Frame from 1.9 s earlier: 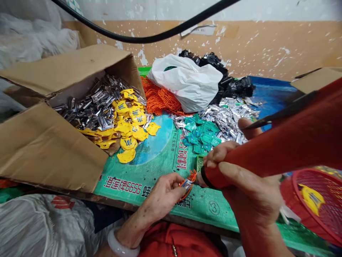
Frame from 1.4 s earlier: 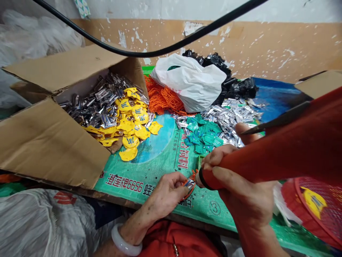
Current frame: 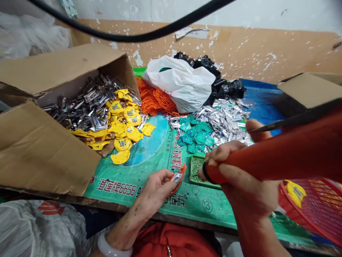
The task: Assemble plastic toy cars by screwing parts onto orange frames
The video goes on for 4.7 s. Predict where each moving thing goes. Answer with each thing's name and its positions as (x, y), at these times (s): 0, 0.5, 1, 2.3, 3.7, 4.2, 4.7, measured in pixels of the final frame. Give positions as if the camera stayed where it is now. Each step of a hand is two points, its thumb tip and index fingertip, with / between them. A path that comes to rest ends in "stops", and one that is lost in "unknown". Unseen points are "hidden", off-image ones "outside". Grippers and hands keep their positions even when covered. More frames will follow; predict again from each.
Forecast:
orange electric screwdriver: (286, 153) (286, 146) (278, 147) (255, 147) (261, 144) (267, 155) (266, 154)
orange toy car frame with teal roof: (178, 177) (177, 179) (175, 180) (181, 174) (184, 175) (186, 170) (183, 172)
left hand: (181, 181)/(179, 184) (180, 179)/(179, 180) (176, 179)/(177, 179) (182, 177)/(181, 179) (186, 175)/(182, 178) (189, 174)/(185, 181) (173, 174)/(178, 176)
right hand: (217, 162)/(232, 142) (220, 160)/(228, 160) (216, 159)/(225, 164) (211, 162)/(224, 133) (196, 165)/(209, 145) (194, 172)/(205, 158) (204, 169)/(222, 139)

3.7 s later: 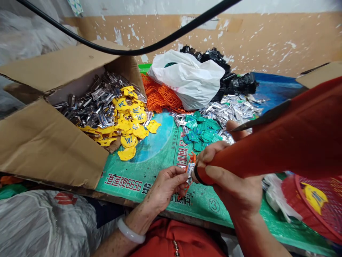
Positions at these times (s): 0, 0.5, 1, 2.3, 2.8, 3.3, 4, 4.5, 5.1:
orange electric screwdriver: (281, 144) (286, 157) (285, 155) (269, 134) (262, 139) (250, 142) (241, 143) (242, 145) (241, 147)
orange toy car frame with teal roof: (190, 173) (192, 169) (188, 170) (181, 181) (180, 184) (178, 185) (180, 187) (180, 186) (178, 184)
left hand: (191, 174)/(187, 177) (195, 173)/(191, 179) (178, 172)/(183, 174) (175, 176)/(180, 183) (176, 180)/(178, 187) (172, 180)/(174, 190) (172, 179)/(172, 190) (171, 178)/(175, 185) (171, 178)/(171, 188)
right hand: (204, 165)/(218, 144) (201, 171)/(213, 157) (212, 168)/(232, 137) (213, 152)/(232, 112) (208, 161)/(228, 119) (198, 162)/(219, 117) (202, 165)/(218, 122) (202, 163)/(219, 123) (205, 163)/(221, 124)

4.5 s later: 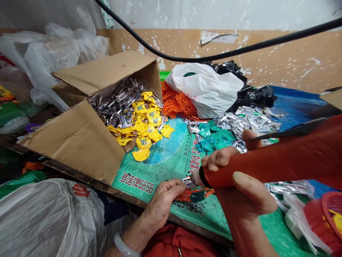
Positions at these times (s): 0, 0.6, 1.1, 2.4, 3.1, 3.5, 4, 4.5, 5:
orange electric screwdriver: (278, 159) (277, 161) (277, 162) (279, 164) (278, 165) (276, 165) (285, 174) (299, 172) (312, 150)
orange toy car frame with teal roof: (195, 193) (192, 190) (189, 185) (190, 187) (191, 187) (191, 187) (193, 191) (192, 192) (195, 185)
left hand: (186, 184)/(189, 192) (185, 184)/(185, 194) (187, 184)/(186, 198) (189, 185)/(189, 197) (190, 187)/(189, 198) (191, 188)/(190, 198) (193, 190)/(191, 202) (193, 192)/(191, 204) (191, 186)/(196, 185)
right hand: (231, 172)/(250, 135) (235, 173)/(253, 136) (234, 174)/(250, 133) (234, 181)/(249, 136) (235, 182)/(251, 135) (235, 181)/(250, 137) (226, 186)/(246, 142) (223, 187)/(238, 146) (247, 154)/(264, 137)

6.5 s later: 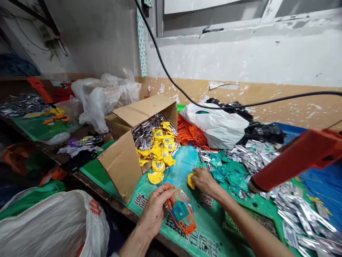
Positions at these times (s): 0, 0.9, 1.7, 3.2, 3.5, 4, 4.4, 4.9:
orange toy car frame with teal roof: (180, 211) (198, 197) (198, 204) (198, 203) (199, 204) (203, 241) (201, 250) (204, 252)
yellow toy car hood: (191, 181) (207, 197) (234, 221) (232, 220) (230, 217) (210, 204) (209, 214) (214, 218)
left hand: (175, 189)/(174, 190) (196, 211)/(207, 195) (218, 240)/(230, 220) (221, 237)/(227, 219) (219, 236)/(228, 219) (207, 221)/(209, 225) (200, 210)/(199, 215) (206, 210)/(204, 224)
right hand: (189, 177)/(191, 173) (201, 214)/(205, 186) (228, 251)/(227, 201) (224, 249)/(229, 202) (221, 244)/(225, 202) (205, 203)/(199, 191) (202, 210)/(196, 208) (209, 207)/(201, 214)

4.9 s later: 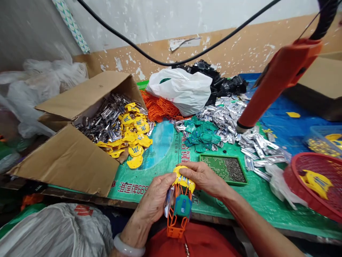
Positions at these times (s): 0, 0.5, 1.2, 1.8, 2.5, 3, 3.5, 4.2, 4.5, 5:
orange electric screwdriver: (273, 84) (273, 84) (273, 84) (273, 84) (273, 84) (251, 109) (254, 126) (254, 127) (258, 126) (259, 131)
orange toy car frame with teal roof: (181, 207) (179, 210) (180, 214) (185, 214) (185, 212) (185, 209) (188, 210) (188, 211) (188, 211) (191, 210)
yellow toy car hood: (184, 178) (186, 182) (186, 184) (189, 184) (190, 184) (190, 183) (192, 184) (192, 184) stops
left hand: (178, 175)/(180, 185) (181, 177)/(184, 181) (187, 190)/(189, 188) (190, 188)/(194, 186) (192, 186)/(195, 188) (192, 183)/(194, 186) (195, 183)/(198, 186) (195, 185)/(198, 188) (196, 185)/(200, 188) (198, 184)/(201, 186)
right hand: (180, 171)/(177, 179) (180, 170)/(180, 183) (185, 181)/(181, 180) (192, 182)/(189, 172) (257, 99)/(272, 69) (214, 130)/(223, 131) (219, 140)/(226, 136) (218, 142)/(226, 137) (220, 140)/(228, 133) (231, 146)/(243, 121)

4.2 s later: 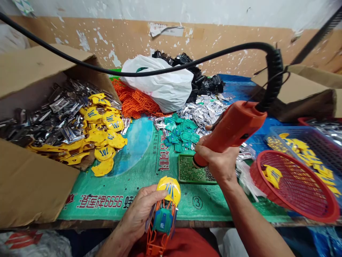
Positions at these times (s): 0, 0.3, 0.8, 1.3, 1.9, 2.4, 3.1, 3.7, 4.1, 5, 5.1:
orange electric screwdriver: (231, 131) (236, 130) (247, 141) (238, 140) (233, 154) (237, 156) (261, 127) (240, 134) (238, 134) (241, 155) (237, 157)
orange toy car frame with teal roof: (162, 223) (163, 223) (165, 223) (163, 223) (163, 222) (164, 223) (161, 219) (162, 218) (164, 217) stops
left hand: (171, 192)/(175, 193) (172, 192)/(176, 193) (174, 191)/(178, 192) (173, 192)/(178, 189) (172, 191)/(178, 189) (173, 192)/(177, 192) (168, 190)/(173, 189) (170, 189)/(174, 188) (170, 188)/(173, 189) (168, 184)/(172, 185) (168, 184)/(172, 185)
right hand: (196, 144)/(203, 139) (198, 143)/(206, 135) (208, 154)/(222, 125) (195, 162)/(206, 138) (184, 172)/(201, 134) (182, 174)/(194, 141) (206, 145)/(216, 135) (199, 148)/(207, 148) (198, 148)/(206, 148) (201, 170)/(216, 135) (194, 175)/(208, 134)

